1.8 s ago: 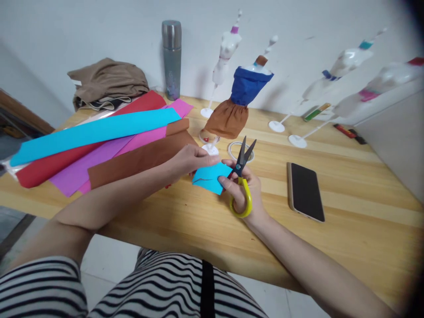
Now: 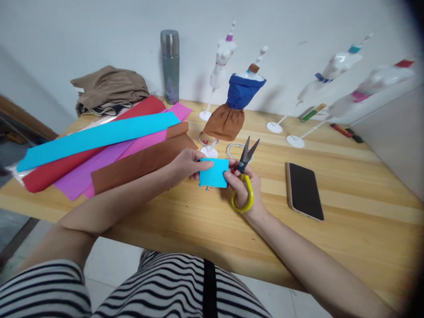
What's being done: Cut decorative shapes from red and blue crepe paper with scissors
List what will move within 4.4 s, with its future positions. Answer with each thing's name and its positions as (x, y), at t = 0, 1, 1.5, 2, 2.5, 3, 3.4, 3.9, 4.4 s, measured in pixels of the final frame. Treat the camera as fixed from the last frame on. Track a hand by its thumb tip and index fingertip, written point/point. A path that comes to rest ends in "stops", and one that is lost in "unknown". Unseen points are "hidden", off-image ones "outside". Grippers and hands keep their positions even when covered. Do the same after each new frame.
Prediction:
scissors with yellow and red handles: (241, 170) (238, 182) (246, 177) (236, 178) (225, 186) stops
small light blue crepe paper piece: (214, 173) (220, 162) (224, 162) (217, 165) (210, 159) (210, 156) (213, 161) (213, 170) (213, 173)
left hand: (215, 165)/(204, 173) (221, 163)/(213, 169) (213, 149)/(217, 170) (221, 154)/(214, 170) (218, 153)/(206, 161) (218, 151)/(207, 159) (222, 158)/(206, 167) (221, 166)/(207, 174) (223, 171)/(209, 176)
right hand: (223, 171)/(226, 164) (218, 183)/(224, 174) (222, 180)/(229, 171) (215, 183)/(222, 174) (218, 190)/(209, 183) (216, 188)/(208, 183) (217, 187)/(209, 182) (218, 186)/(212, 190) (219, 186)/(214, 195)

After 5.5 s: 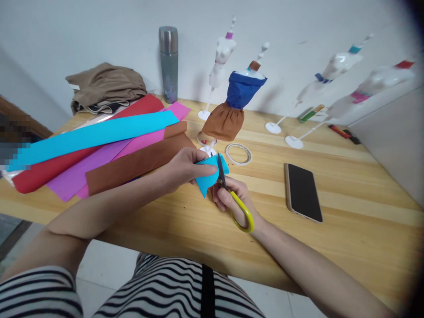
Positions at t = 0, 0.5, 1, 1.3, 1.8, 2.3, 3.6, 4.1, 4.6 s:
scissors with yellow and red handles: (223, 185) (223, 186) (224, 186) (224, 186) (224, 186) (228, 183) (257, 173) (241, 175) (258, 167)
small light blue crepe paper piece: (211, 175) (211, 175) (212, 175) (212, 175) (210, 177) (209, 179) (206, 179) (209, 192) (215, 179)
left hand: (219, 173)/(203, 175) (221, 172)/(205, 176) (221, 173)/(205, 177) (221, 173)/(203, 178) (221, 172)/(201, 176) (223, 176)/(203, 179) (215, 177)/(196, 177) (216, 191)/(200, 190) (217, 179)/(212, 186)
right hand: (220, 190)/(218, 201) (220, 190)/(217, 201) (220, 188)/(221, 203) (221, 188)/(221, 205) (222, 185)/(220, 204) (225, 184)/(216, 194) (238, 175)/(231, 173) (214, 185)/(223, 165) (231, 172)/(236, 159)

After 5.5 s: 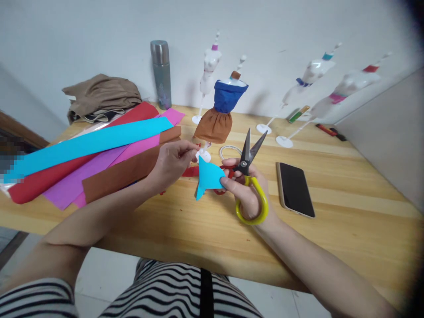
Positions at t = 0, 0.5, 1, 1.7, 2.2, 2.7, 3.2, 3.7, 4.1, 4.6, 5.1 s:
scissors with yellow and red handles: (243, 170) (243, 168) (236, 170) (236, 167) (236, 167) (236, 167) (221, 181) (215, 185) stops
small light blue crepe paper piece: (209, 177) (209, 175) (209, 177) (213, 177) (211, 177) (214, 172) (205, 152) (205, 153) (203, 149) stops
left hand: (195, 151)/(199, 154) (217, 152)/(201, 174) (220, 181)/(210, 181) (217, 172)/(209, 175) (215, 177)/(202, 183) (215, 179)/(208, 182) (215, 160)/(203, 167) (212, 160)/(203, 168) (208, 155)/(202, 166) stops
right hand: (218, 178)/(224, 165) (217, 176)/(225, 163) (213, 179)/(218, 167) (214, 175)/(218, 158) (216, 176)/(216, 159) (215, 178)/(219, 161) (217, 184)/(206, 178) (208, 189)/(202, 183) (205, 187)/(198, 181) stops

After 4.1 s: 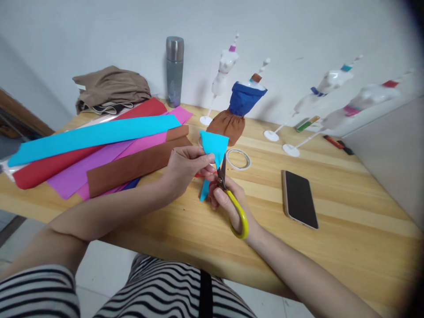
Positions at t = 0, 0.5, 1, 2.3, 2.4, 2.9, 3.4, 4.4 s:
left hand: (219, 157)/(212, 167) (214, 157)/(210, 167) (216, 156)/(210, 167) (213, 156)/(210, 166) (213, 156)/(211, 165) (218, 156)/(207, 160) stops

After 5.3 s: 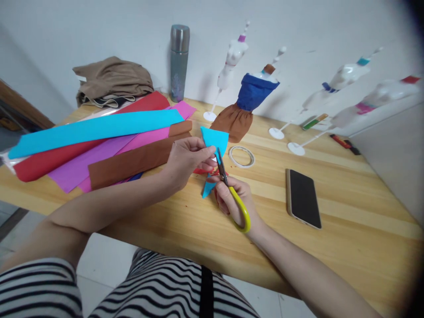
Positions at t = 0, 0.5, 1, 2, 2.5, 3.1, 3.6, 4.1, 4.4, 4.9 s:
left hand: (220, 149)/(210, 155) (218, 149)/(209, 155) (217, 147)/(209, 155) (217, 144)/(209, 151) (214, 149)/(209, 154) (217, 150)/(212, 154) (218, 150)/(210, 154) (229, 147)/(212, 153) (224, 146)/(209, 151) (219, 150)/(212, 154)

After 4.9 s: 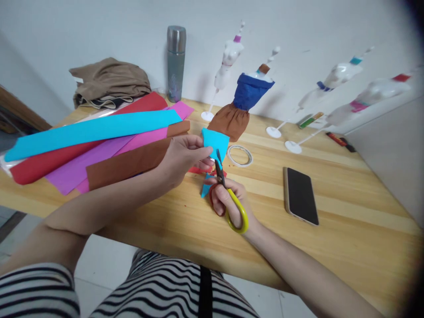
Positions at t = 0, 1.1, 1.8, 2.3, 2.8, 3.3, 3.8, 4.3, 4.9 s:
small light blue crepe paper piece: (216, 146) (216, 151) (218, 155) (218, 156) (219, 152) stops
left hand: (216, 150)/(209, 154) (217, 158)/(217, 156) (219, 164)/(218, 163) (219, 166)/(218, 164) (223, 163)/(212, 159) (223, 163)/(211, 160) (222, 160)/(215, 164) (222, 162)/(218, 166) (222, 164)/(219, 169)

